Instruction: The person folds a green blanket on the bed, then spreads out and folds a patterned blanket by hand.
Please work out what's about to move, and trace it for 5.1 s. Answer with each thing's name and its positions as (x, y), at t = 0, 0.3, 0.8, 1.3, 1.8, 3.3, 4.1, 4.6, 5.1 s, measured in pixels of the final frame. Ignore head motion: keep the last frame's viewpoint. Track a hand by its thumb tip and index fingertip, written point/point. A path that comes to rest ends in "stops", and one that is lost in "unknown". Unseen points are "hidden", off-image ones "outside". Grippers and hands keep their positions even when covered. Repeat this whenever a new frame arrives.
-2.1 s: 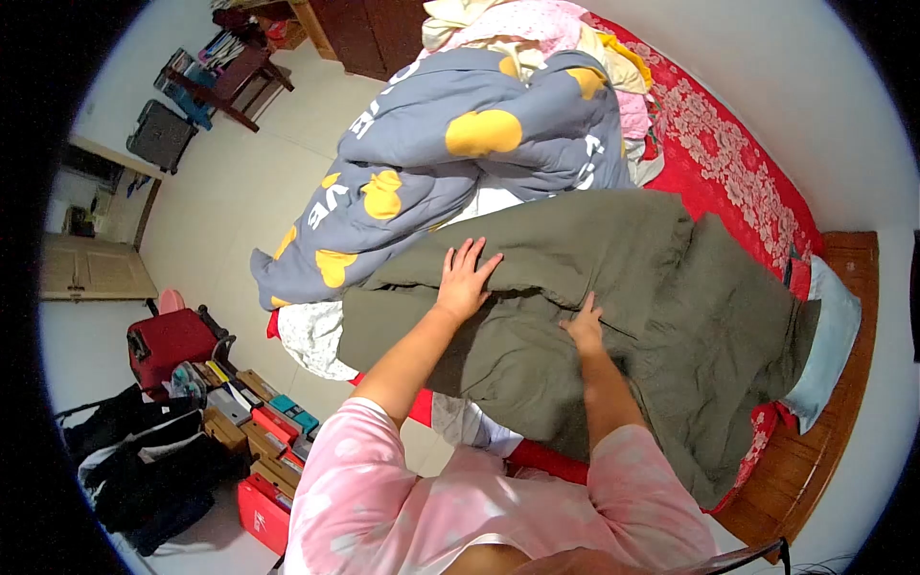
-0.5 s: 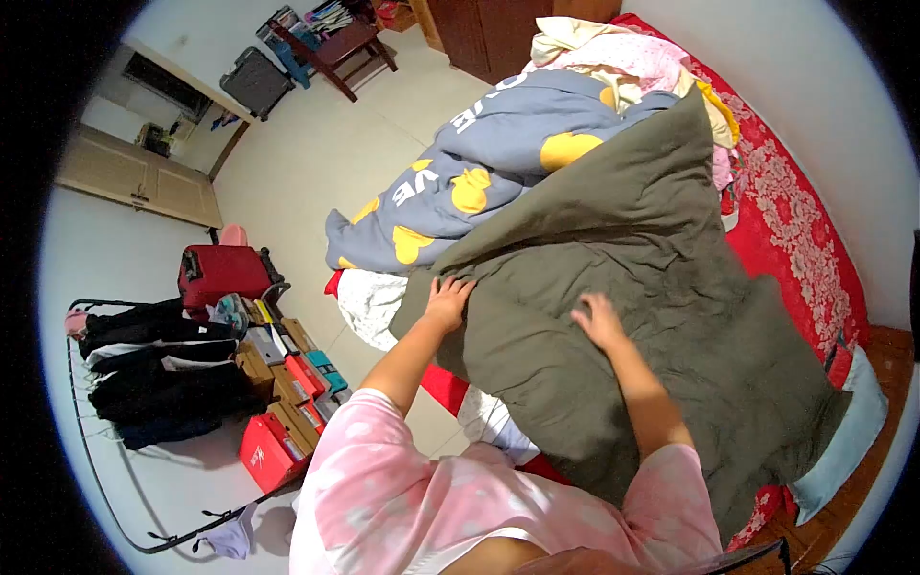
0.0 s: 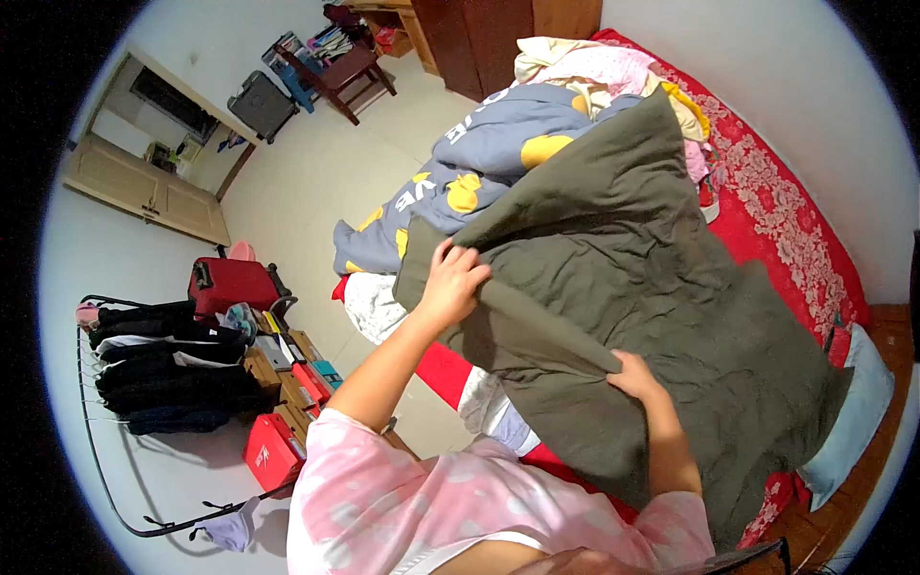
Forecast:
green blanket: (632, 316) (642, 317) (638, 309) (621, 324) (632, 351) (713, 400) (717, 390) (722, 403) (759, 462)
left hand: (471, 284)/(486, 275) (575, 209)/(597, 179) (454, 259)/(423, 250) (386, 260)/(376, 252) (439, 293)/(411, 275) (646, 423)/(656, 410) (666, 440)/(674, 419) (702, 480)/(714, 462) (726, 540)/(741, 523)
right hand: (611, 376)/(610, 355) (700, 324)/(704, 303) (578, 406)/(600, 374) (596, 431)/(590, 413) (571, 448)/(566, 426) (699, 531)/(708, 519) (741, 478)/(760, 467) (714, 556)/(720, 561) (741, 537)/(730, 542)

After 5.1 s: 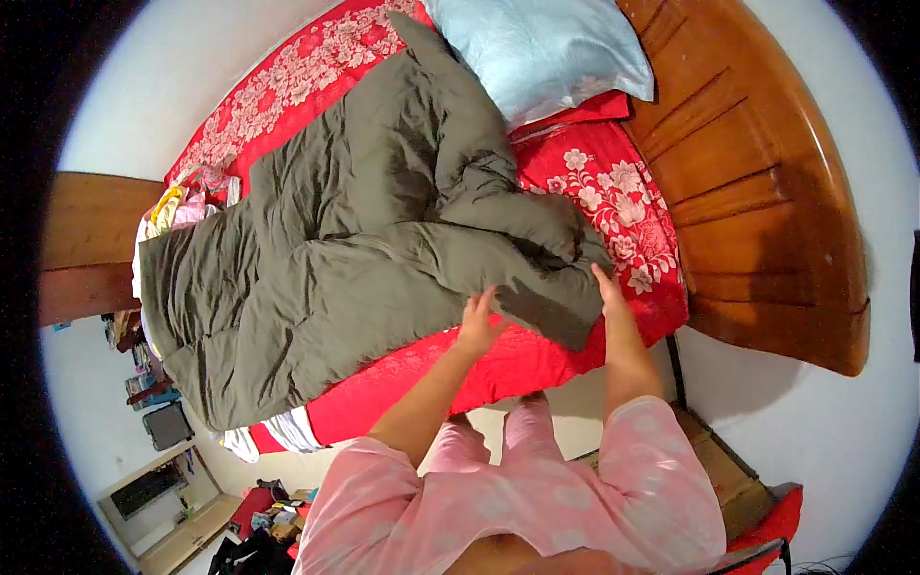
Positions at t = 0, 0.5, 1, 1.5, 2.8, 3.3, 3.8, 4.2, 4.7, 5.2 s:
green blanket: (367, 244) (321, 256) (306, 262) (346, 258) (372, 242) (369, 240) (345, 221) (351, 219) (357, 221) (313, 225)
left hand: (506, 323)/(491, 285) (509, 313)/(496, 279) (445, 377)/(447, 348) (592, 354)/(594, 320) (403, 292)/(396, 254) (398, 275)/(398, 253) (340, 279)/(337, 262) (400, 251)/(381, 228) (428, 291)/(425, 277) (398, 251)/(398, 256)
right hand: (593, 264)/(615, 275) (513, 346)/(513, 332) (489, 193)/(537, 174) (623, 119)/(599, 104) (635, 196)/(646, 191) (524, 194)/(495, 172) (528, 192)/(527, 171) (493, 171)/(489, 150) (443, 61)/(443, 49) (454, 71)/(439, 68)

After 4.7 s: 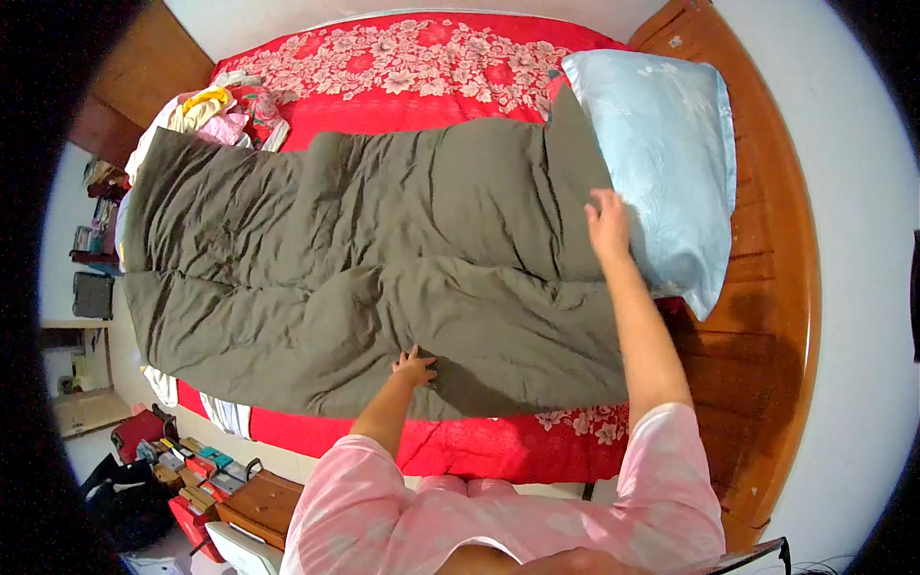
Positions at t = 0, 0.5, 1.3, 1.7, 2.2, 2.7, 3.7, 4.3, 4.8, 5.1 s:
green blanket: (395, 270) (367, 276) (375, 302) (369, 325) (392, 356) (392, 358) (337, 294) (337, 294) (325, 292) (327, 292)
left hand: (436, 377)/(435, 359) (428, 331)/(420, 328) (509, 310)/(505, 306) (560, 322)/(553, 316) (425, 272)/(368, 255) (457, 409)/(454, 400) (384, 448)/(373, 428) (247, 467)/(233, 451) (237, 445)/(228, 428) (226, 425)/(220, 411)
right hand: (588, 207)/(594, 193) (587, 219)/(576, 205) (624, 311)/(630, 301) (586, 341)/(607, 313) (679, 387)/(689, 349) (655, 391)/(668, 363) (551, 439)/(554, 415) (348, 474)/(346, 447) (318, 396)/(324, 368) (305, 326)/(319, 296)

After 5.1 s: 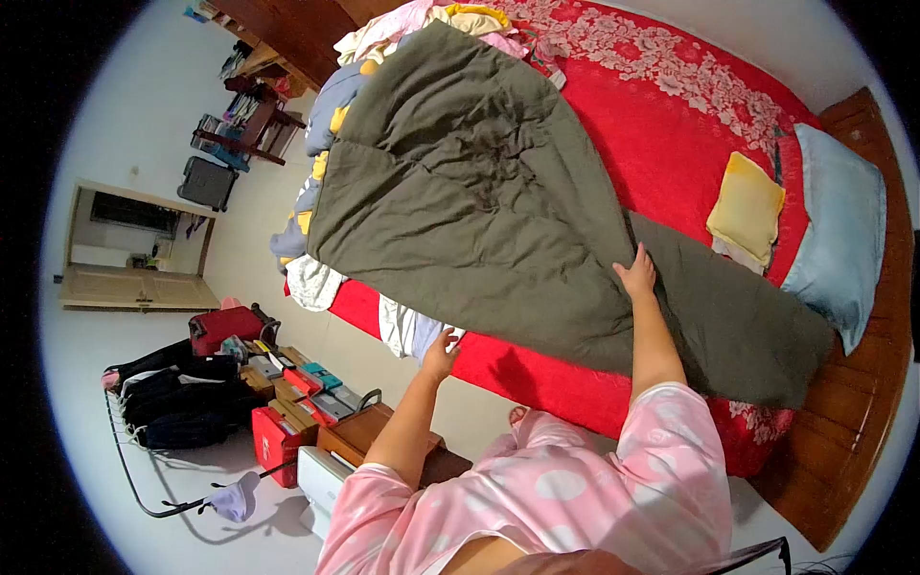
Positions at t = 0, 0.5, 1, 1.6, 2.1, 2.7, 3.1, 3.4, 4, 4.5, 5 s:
green blanket: (553, 244) (541, 268) (549, 280) (536, 270) (525, 266) (504, 246) (511, 243) (509, 244) (516, 251) (515, 249) (523, 243)
left hand: (460, 347)/(452, 328) (530, 274)/(495, 249) (522, 275)/(512, 247) (482, 321)/(472, 303) (419, 272)/(419, 263) (317, 181)/(319, 172) (337, 238)/(331, 225) (281, 211)/(289, 204) (320, 236)/(305, 228) (329, 234)/(320, 226) (319, 247)/(319, 234)
right hand: (618, 267)/(641, 244) (580, 348)/(564, 329) (585, 346)/(567, 324) (560, 348)/(558, 327) (484, 198)/(513, 201) (378, 263)/(365, 251) (405, 280)/(394, 246) (435, 287)/(453, 251) (437, 317)/(430, 299) (411, 277)/(409, 264) (338, 238)/(338, 217)

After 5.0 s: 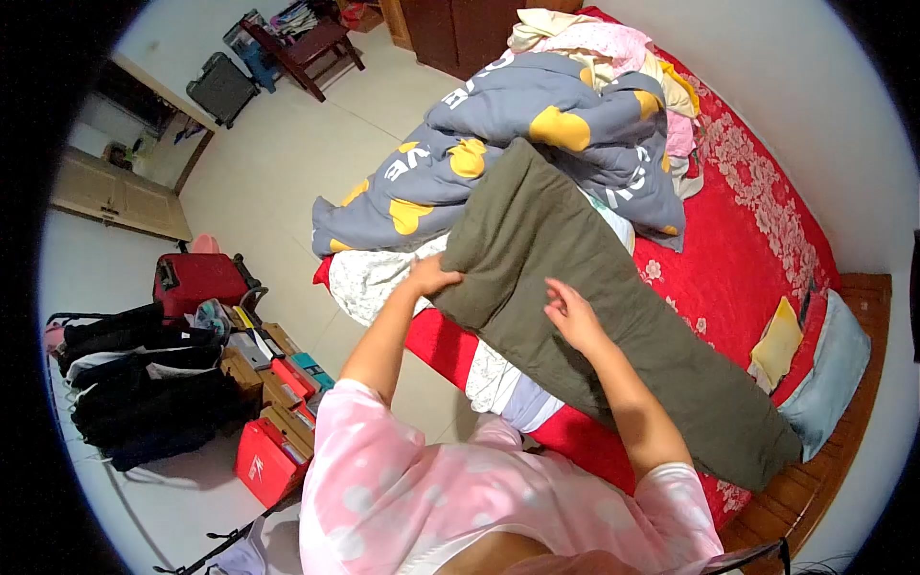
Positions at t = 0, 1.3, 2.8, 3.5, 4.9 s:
green blanket: (611, 316) (725, 417) (681, 376) (696, 396) (748, 438)
left hand: (461, 282)/(448, 255) (674, 423)/(688, 395) (628, 385)/(632, 362) (657, 347)/(663, 320) (724, 479)/(728, 461)
right hand: (548, 311)/(550, 280) (736, 411)/(753, 398) (674, 346)/(686, 327) (651, 432)/(671, 407) (749, 499)/(752, 501)

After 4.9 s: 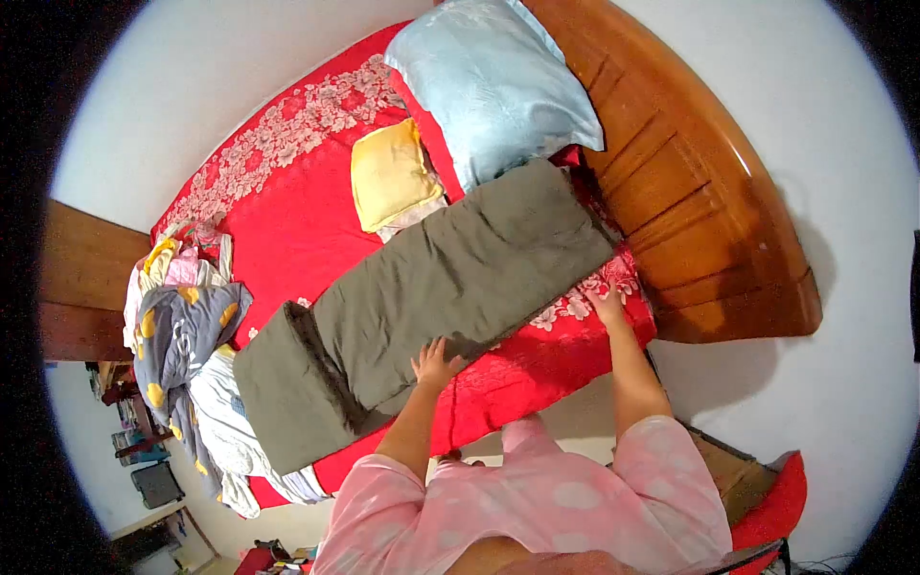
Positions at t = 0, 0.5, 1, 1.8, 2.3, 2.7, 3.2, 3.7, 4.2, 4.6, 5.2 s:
green blanket: (417, 302) (429, 288) (422, 294) (343, 368) (330, 378) (325, 378) (321, 380) (327, 370) (325, 368) (342, 353) (353, 361)
left hand: (460, 360)/(443, 339) (500, 314)/(486, 299) (574, 257)/(523, 257) (426, 377)/(407, 347) (354, 416)/(333, 405) (383, 399)/(369, 388) (406, 407)/(377, 379) (331, 401)/(304, 384) (335, 346)/(318, 325) (352, 331)/(338, 311) (347, 334)/(330, 312)
right hand: (585, 292)/(611, 277) (587, 241)/(615, 236) (561, 297)/(561, 273) (419, 259)/(405, 215) (315, 341)/(321, 317) (321, 358)/(321, 315) (356, 339)/(349, 319) (307, 342)/(305, 324) (359, 294)/(346, 269) (371, 283)/(361, 258) (367, 312)/(357, 280)

